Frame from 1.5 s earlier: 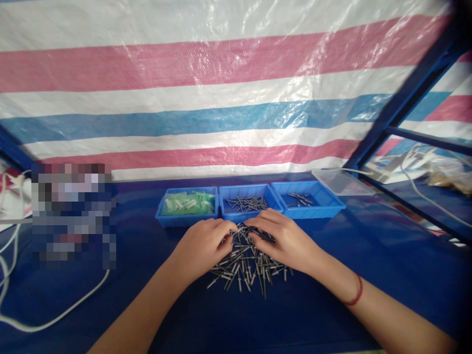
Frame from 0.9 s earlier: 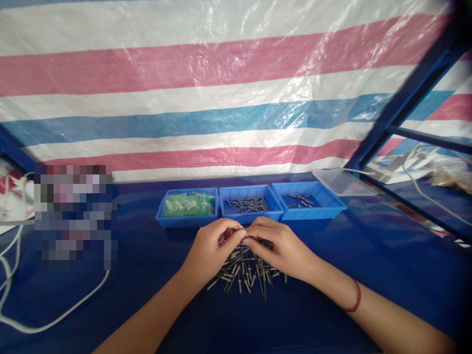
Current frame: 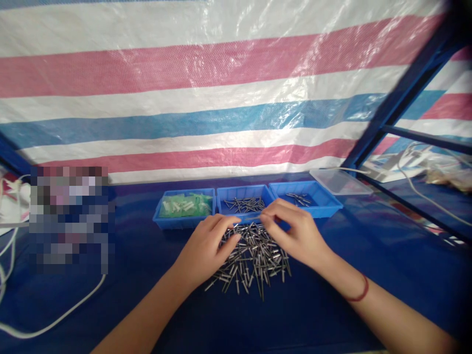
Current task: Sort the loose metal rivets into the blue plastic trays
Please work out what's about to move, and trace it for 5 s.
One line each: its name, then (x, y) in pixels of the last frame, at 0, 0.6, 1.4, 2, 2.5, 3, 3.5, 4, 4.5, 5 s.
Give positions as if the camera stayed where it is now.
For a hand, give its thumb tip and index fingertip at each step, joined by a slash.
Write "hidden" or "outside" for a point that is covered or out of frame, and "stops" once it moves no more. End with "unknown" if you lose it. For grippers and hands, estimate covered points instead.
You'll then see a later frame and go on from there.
metal rivet: hidden hidden hidden (231, 233) (232, 231) (236, 225) (281, 181) hidden hidden hidden
left hand: (237, 235)/(241, 225) (240, 306)/(237, 247) (261, 272)/(253, 242) (234, 240)/(240, 241) (236, 240)/(236, 248) (234, 237)/(235, 240) (232, 239)/(236, 226) (237, 250)/(237, 249) (230, 234)/(232, 237) (231, 233)/(232, 237)
right hand: (265, 218)/(265, 226) (272, 258)/(266, 244) (263, 249)/(259, 254) (230, 229)/(223, 222) (235, 230)/(235, 234) (242, 224)/(239, 228) (290, 185)/(290, 192) (278, 193)/(278, 195) (239, 242)/(236, 250) (237, 241)/(235, 247)

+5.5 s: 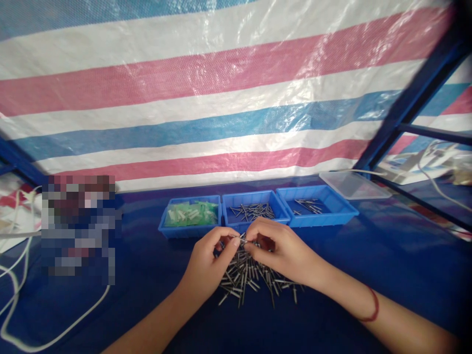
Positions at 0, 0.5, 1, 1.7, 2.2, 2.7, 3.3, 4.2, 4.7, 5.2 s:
metal rivet: (244, 240) (278, 200) hidden hidden hidden hidden hidden hidden hidden hidden
metal rivet: hidden hidden hidden (243, 241) (242, 240) (244, 238) (293, 202) hidden hidden hidden
left hand: (236, 241)/(239, 239) (246, 256)/(245, 249) (247, 258)/(246, 256) (244, 246)/(246, 248) (244, 250)/(244, 250) (239, 246)/(239, 249) (256, 276)/(251, 253) (239, 248)/(243, 251) (237, 246)/(241, 246) (234, 242)/(238, 240)
right hand: (250, 246)/(250, 250) (288, 196)/(288, 202) (284, 203)/(284, 202) (245, 246)/(247, 247) (246, 247)/(244, 249) (253, 241)/(248, 244) (297, 207)/(304, 215) (248, 252)/(243, 256) (242, 253)/(241, 262) (247, 246)/(250, 252)

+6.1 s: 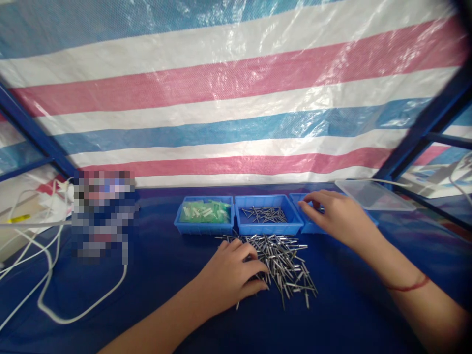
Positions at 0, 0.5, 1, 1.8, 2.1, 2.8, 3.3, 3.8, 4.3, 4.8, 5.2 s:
metal rivet: hidden hidden (263, 254) (257, 238) (258, 236) (257, 236) (279, 206) hidden hidden hidden hidden
metal rivet: hidden hidden hidden hidden hidden hidden hidden hidden hidden (260, 248) (255, 239)
left hand: (269, 290)/(267, 274) (266, 286)/(262, 274) (263, 258)/(261, 259) (257, 248)/(259, 251) (257, 248)/(260, 251) (254, 245)/(255, 248) (257, 250)/(260, 240) (264, 303)/(264, 298) (266, 285)/(263, 283) (256, 252)/(258, 252) (252, 242)/(252, 242)
right hand: (301, 204)/(303, 204) (272, 238)/(273, 244) (270, 254)/(262, 256) (261, 241)/(257, 245) (262, 239)/(261, 239) (264, 238)/(260, 238) (292, 213)/(287, 217) (313, 200)/(314, 204) (281, 222)/(283, 230) (264, 252)/(263, 259) (262, 247)/(261, 254)

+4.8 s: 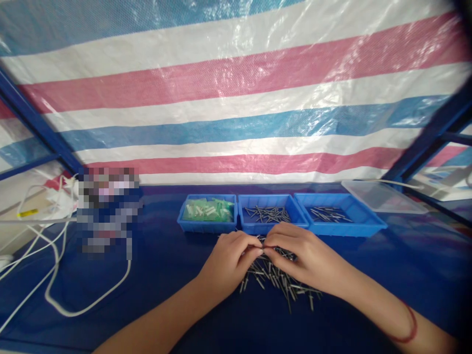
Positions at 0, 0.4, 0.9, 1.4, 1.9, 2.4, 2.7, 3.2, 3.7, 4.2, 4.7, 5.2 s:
metal rivet: (263, 248) (258, 239) (258, 241) (259, 240) (260, 239) (288, 210) hidden hidden hidden hidden hidden hidden
left hand: (260, 251)/(261, 252) (255, 242)/(255, 241) (254, 240)/(257, 237) (254, 240)/(257, 238) (253, 239)/(257, 236) (264, 257)/(264, 245) (268, 277)/(267, 271) (266, 273)/(262, 270) (261, 260)/(256, 262) (251, 241)/(256, 249) (249, 236)/(250, 242) (258, 245)/(260, 256)
right hand: (268, 251)/(267, 258) (266, 246)/(265, 254) (263, 248)/(260, 257) (264, 247)/(259, 250) (267, 244)/(267, 249) (300, 211)/(297, 215) (322, 201)/(323, 202) (279, 229)/(279, 234) (269, 251)/(270, 259) (257, 254)/(257, 261) (270, 241)/(272, 249) (268, 241)/(269, 243)

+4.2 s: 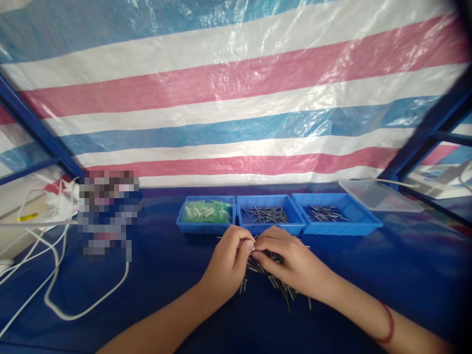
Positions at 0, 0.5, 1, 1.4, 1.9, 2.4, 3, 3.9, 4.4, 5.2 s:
metal rivet: (254, 244) (255, 236) (259, 237) (259, 238) (258, 232) hidden hidden hidden hidden hidden
metal rivet: hidden hidden hidden hidden hidden hidden hidden (257, 243) (258, 243) (335, 204)
left hand: (249, 242)/(254, 250) (247, 237)/(249, 243) (256, 245)/(259, 256) (260, 248)/(261, 258) (251, 241)/(251, 235) (259, 268)/(257, 264) (257, 262)/(254, 264) (255, 246)/(256, 249) (255, 244)/(258, 248) (263, 266)/(263, 268)
right hand: (255, 254)/(255, 262) (268, 241)/(269, 249) (265, 241)/(266, 244) (265, 241)/(265, 242) (275, 234)/(271, 241) (314, 203)/(316, 199) (280, 231)/(278, 230) (255, 253)/(257, 266) (257, 250)/(256, 256) (334, 200)/(339, 206)

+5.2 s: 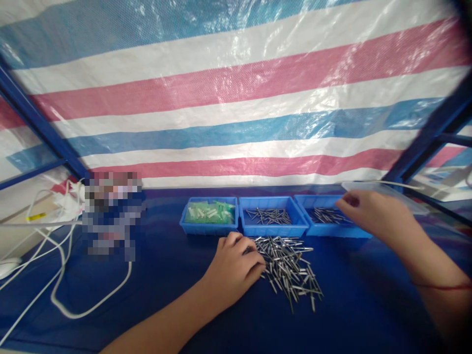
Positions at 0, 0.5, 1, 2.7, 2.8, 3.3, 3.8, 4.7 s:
metal rivet: hidden hidden (262, 249) (333, 212) hidden hidden hidden hidden
left hand: (265, 267)/(266, 268) (265, 266)/(262, 270) (259, 251)/(260, 254) (264, 268)/(265, 269) (263, 266)/(263, 270) (263, 258)/(264, 261) (249, 238)/(255, 240) (252, 239)/(256, 239)
right hand: (336, 201)/(341, 207) (310, 204)/(312, 206) (266, 254)/(266, 263) (332, 205)/(338, 211) (330, 204)/(335, 207) (287, 226)/(284, 230) (259, 253)/(256, 257) (268, 244)/(268, 248)

